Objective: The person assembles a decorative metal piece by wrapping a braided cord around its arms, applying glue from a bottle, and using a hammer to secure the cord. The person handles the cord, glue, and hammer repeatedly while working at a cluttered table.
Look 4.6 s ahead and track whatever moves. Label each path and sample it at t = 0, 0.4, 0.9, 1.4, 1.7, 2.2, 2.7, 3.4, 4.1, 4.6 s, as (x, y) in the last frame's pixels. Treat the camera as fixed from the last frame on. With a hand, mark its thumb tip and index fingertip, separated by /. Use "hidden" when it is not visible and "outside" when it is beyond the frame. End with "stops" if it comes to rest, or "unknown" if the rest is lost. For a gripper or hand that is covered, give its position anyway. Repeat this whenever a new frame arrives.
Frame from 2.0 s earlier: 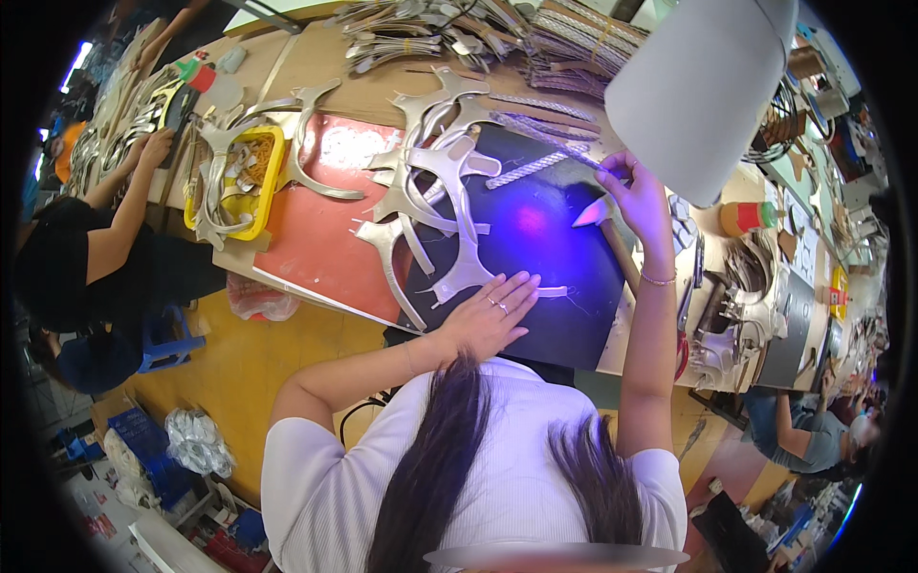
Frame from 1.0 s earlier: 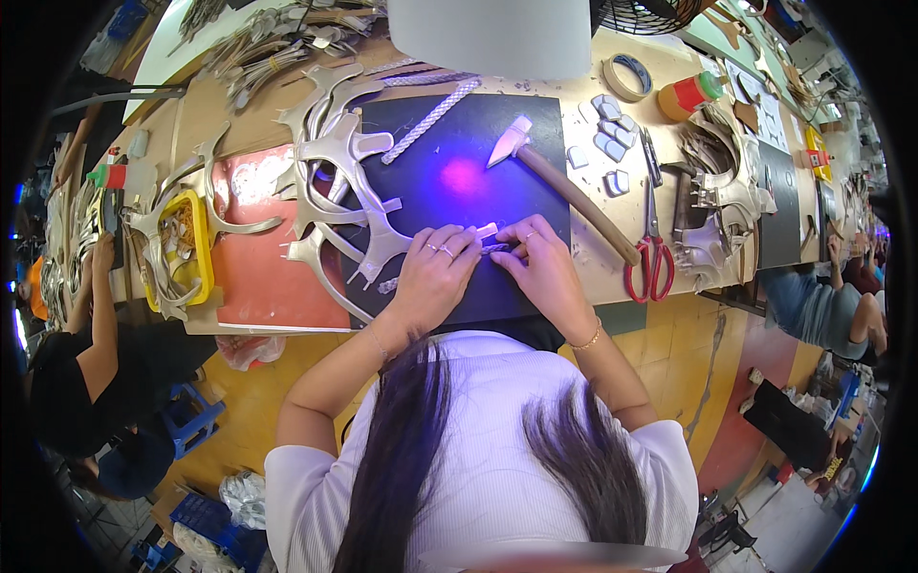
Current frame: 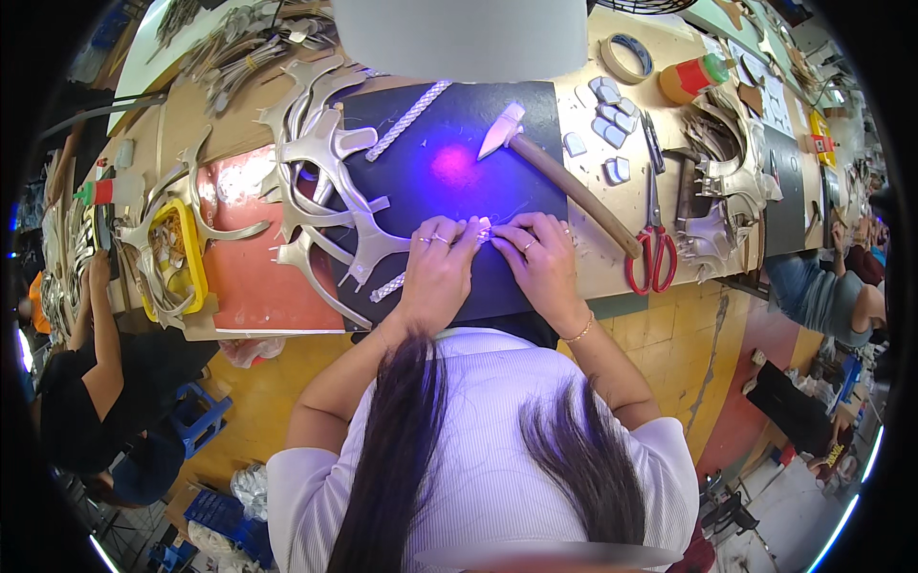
small grey patch: (575, 143) (575, 143) (575, 143) (575, 143) (575, 136) (532, 197) (492, 226) stops
left hand: (474, 249)/(479, 222) (472, 243)/(481, 215) (475, 241)/(481, 220) (479, 234)/(478, 223) stops
right hand: (500, 243)/(502, 231) (499, 238)/(499, 226) (497, 240)/(496, 229) (574, 152)/(574, 135) (575, 142)/(576, 131) (533, 195)/(534, 177) (502, 235)/(503, 219) (500, 234)/(504, 220) (497, 230)/(500, 213) (496, 228)/(497, 212)

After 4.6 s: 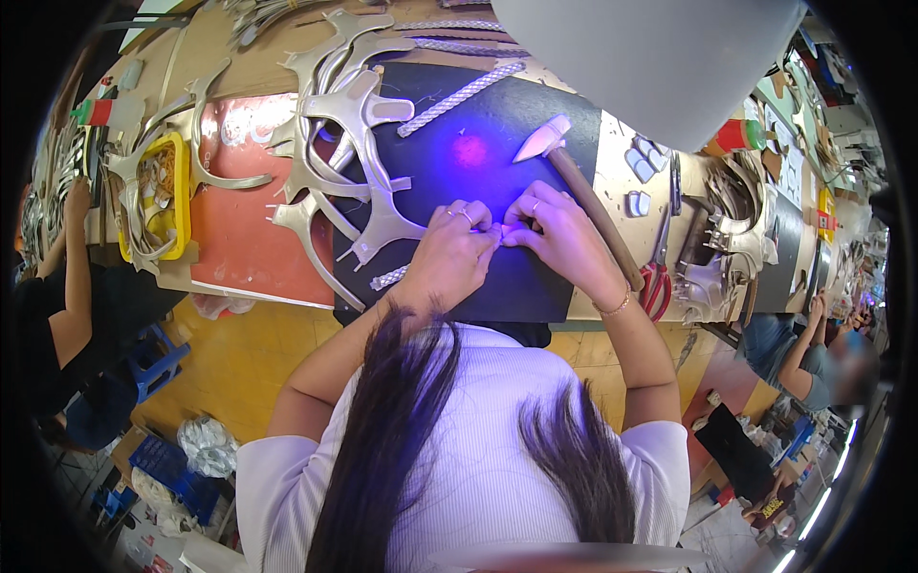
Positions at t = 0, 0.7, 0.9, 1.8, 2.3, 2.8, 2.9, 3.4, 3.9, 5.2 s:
hammer with wooden handle: (588, 198) (588, 198) (588, 198) (546, 285) (541, 283) (543, 250) (561, 268) (533, 255) (531, 278) (646, 250)
gold branched cut-out piece: (380, 188) (382, 188) (383, 187) (383, 186) (384, 186) (384, 186) (385, 185) (384, 185) (383, 186) (331, 189)
braided silver strip: (433, 258) (432, 261) (432, 260) (435, 257) (435, 258) (436, 257) (435, 256) (434, 257) (434, 258) (473, 153)
small grey patch: (506, 232) (512, 235) (506, 235) (515, 228) (516, 229) (514, 230) (516, 230) (510, 234) (515, 229) (534, 240)
left hand: (494, 242)/(495, 241) (492, 246)/(496, 232) (490, 243)/(492, 237) (495, 241)/(492, 232) (493, 241)/(494, 232) (492, 241)/(493, 233) (492, 242)/(494, 234) (488, 243)/(488, 238) (490, 245)/(488, 239) (357, 206)/(369, 185)
right hand: (509, 238)/(515, 223) (507, 215)/(514, 191) (502, 207)/(505, 187) (548, 293)/(554, 252) (542, 289)/(546, 250) (550, 272)/(551, 228) (551, 272)/(556, 231) (542, 272)/(543, 227) (541, 292)/(542, 247) (632, 259)/(644, 224)

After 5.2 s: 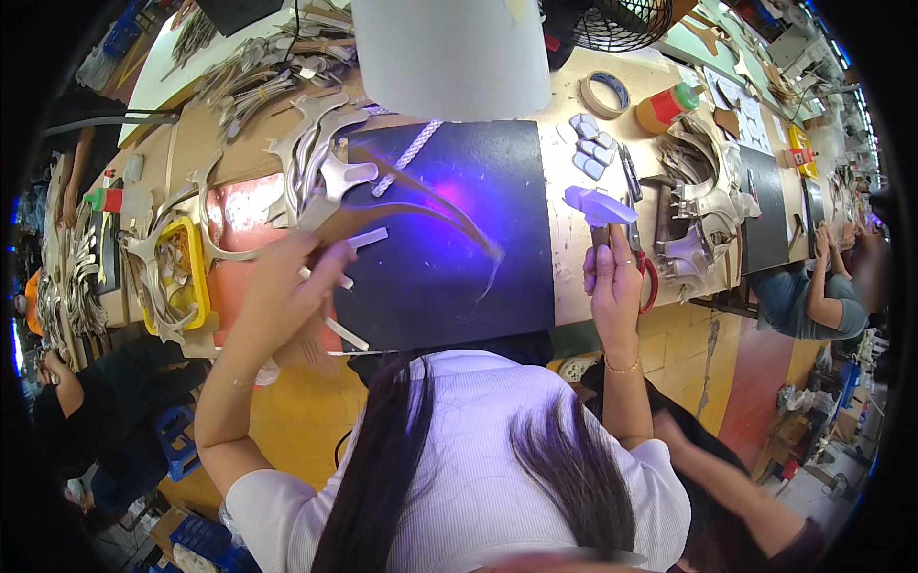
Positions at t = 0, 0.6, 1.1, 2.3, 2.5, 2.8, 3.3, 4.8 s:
hammer with wooden handle: (601, 233) (522, 292) (508, 275) (504, 281) (550, 272) (547, 253) (547, 215) (554, 218)
gold branched cut-out piece: (318, 244) (368, 266) (368, 275) (373, 274) (372, 275) (372, 273) (361, 272) (297, 322)
braided silver strip: (426, 192) (430, 213) (429, 213) (432, 214) (432, 215) (436, 216) (430, 221) (360, 244)
small grey patch: (493, 252) (480, 270) (482, 273) (485, 275) (484, 275) (486, 276) (482, 281) hidden
left hand: (341, 254)/(349, 236) (381, 242)/(389, 226) (385, 242)/(394, 229) (393, 245)/(402, 234) (393, 244)/(402, 236) (391, 240)/(401, 238) (381, 244)/(396, 224) (288, 319)/(304, 269)
right hand: (599, 250)/(602, 215) (528, 297)/(510, 255) (522, 291)/(505, 251) (523, 294)/(504, 255) (540, 282)/(531, 242) (541, 278)/(534, 239) (529, 213)/(523, 179) (483, 319)/(483, 292)

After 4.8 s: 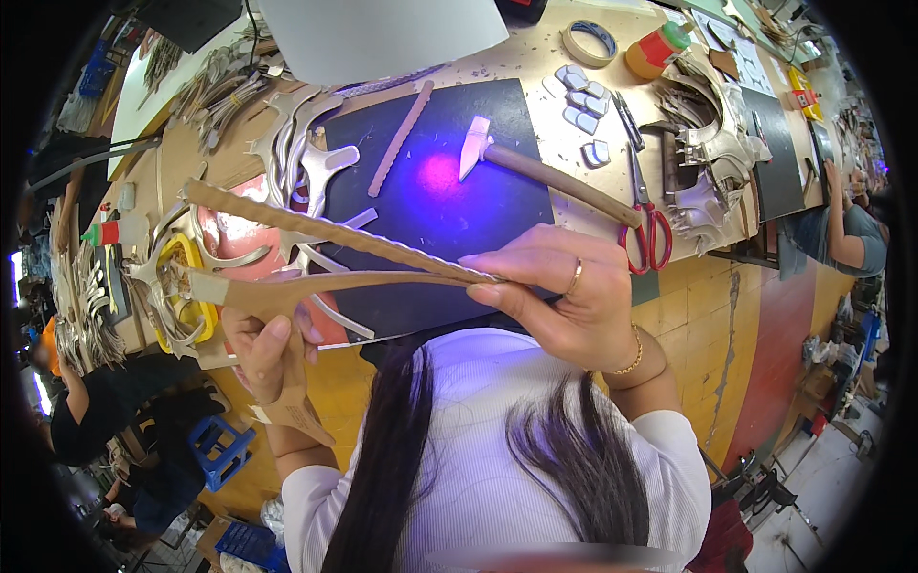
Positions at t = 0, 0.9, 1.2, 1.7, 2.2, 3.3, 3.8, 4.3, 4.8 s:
gold branched cut-out piece: (280, 322) (238, 338) (234, 336) (199, 385) (203, 369) (737, 168) hidden hidden hidden
braided silver strip: (333, 232) (400, 402) (398, 399) (417, 383) (429, 377) hidden hidden hidden hidden
small grey patch: hidden (508, 309) (509, 311) (529, 309) hidden hidden hidden hidden hidden
gold branched cut-out piece: hidden hidden hidden hidden hidden hidden hidden (202, 201) (335, 230)
left hand: (275, 320)/(289, 267) (283, 377)/(286, 384) (293, 374)/(272, 389) (309, 415)/(292, 446) (315, 420)/(327, 437) (379, 225)/(377, 189) (342, 235)/(337, 214) (212, 209)/(203, 197) (435, 263)/(440, 238)
right hand: (474, 296)/(468, 266) (500, 320)/(457, 241) (499, 333)/(460, 246) (510, 337)/(485, 210) (493, 361)/(464, 290) (771, 151)/(780, 144) (500, 125)/(482, 102) (438, 109)/(426, 101) (475, 178)/(469, 164)

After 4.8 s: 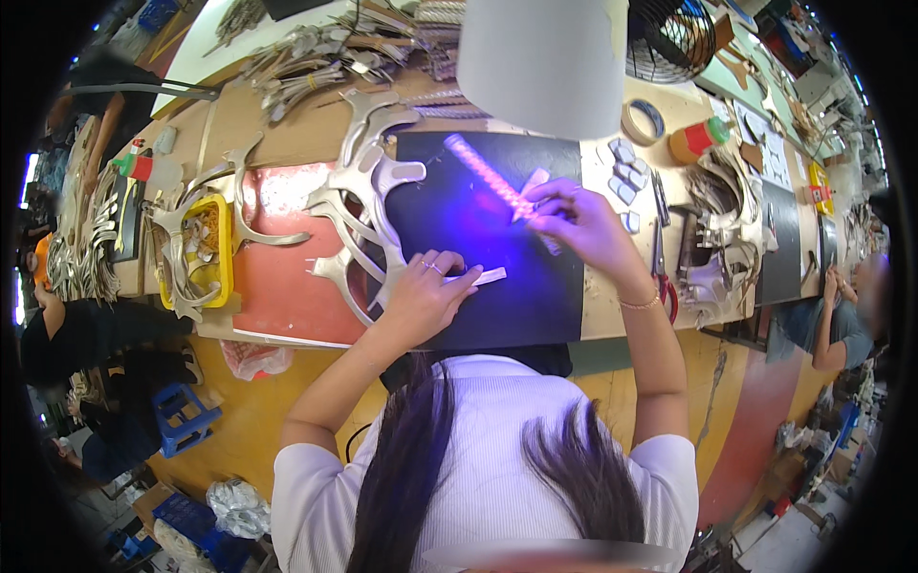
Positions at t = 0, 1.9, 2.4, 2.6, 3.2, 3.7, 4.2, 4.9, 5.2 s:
braided silver strip: (492, 178) (444, 301) stops
small grey patch: (630, 222) (630, 222) (630, 222) (630, 222) (630, 222) (630, 222) (629, 223) (521, 266) (505, 265)
left hand: (471, 290)/(482, 268) (476, 289)/(479, 263) (481, 274)/(485, 255) (481, 276)/(487, 254) (482, 275)/(491, 256) stops
right hand: (528, 222)/(524, 208) (503, 285)/(510, 270) (502, 277)/(507, 262) (503, 276)/(510, 261) (502, 276)/(507, 263) (520, 268)/(523, 251) (635, 226)/(636, 212) (526, 261)/(526, 255) (511, 268)/(512, 259)

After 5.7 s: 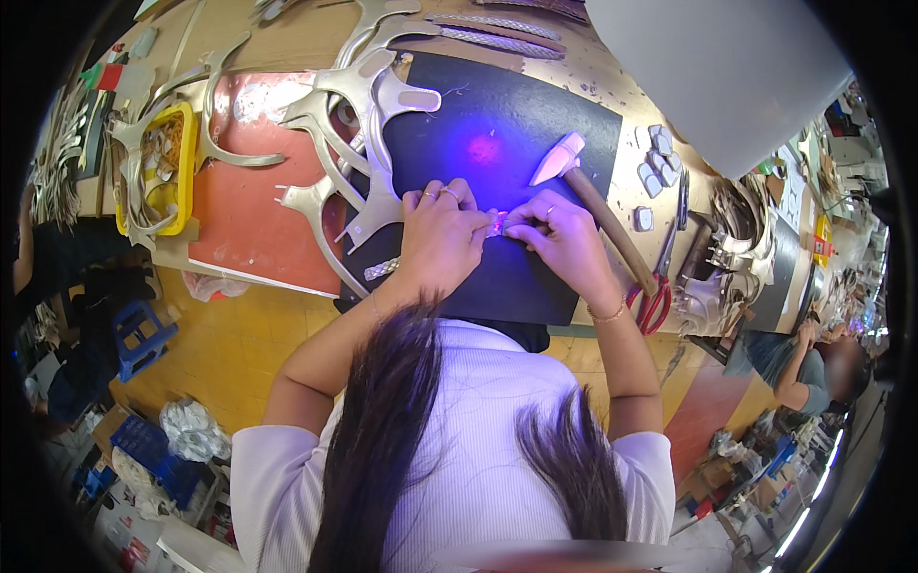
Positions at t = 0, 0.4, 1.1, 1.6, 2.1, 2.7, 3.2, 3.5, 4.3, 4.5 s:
hammer with wooden handle: (601, 213) (601, 213) (601, 213) (601, 213) (601, 213) (603, 218) (572, 289) (571, 282) (544, 252) (547, 250)
right hand: (510, 231)/(512, 220) (507, 228)/(513, 213) (504, 225)/(513, 211) (508, 229)/(508, 212) (501, 246)/(500, 222) (576, 191)/(586, 161) (551, 288)/(557, 250) (557, 285)/(565, 244) (542, 261)/(541, 217) (543, 254)/(543, 209)

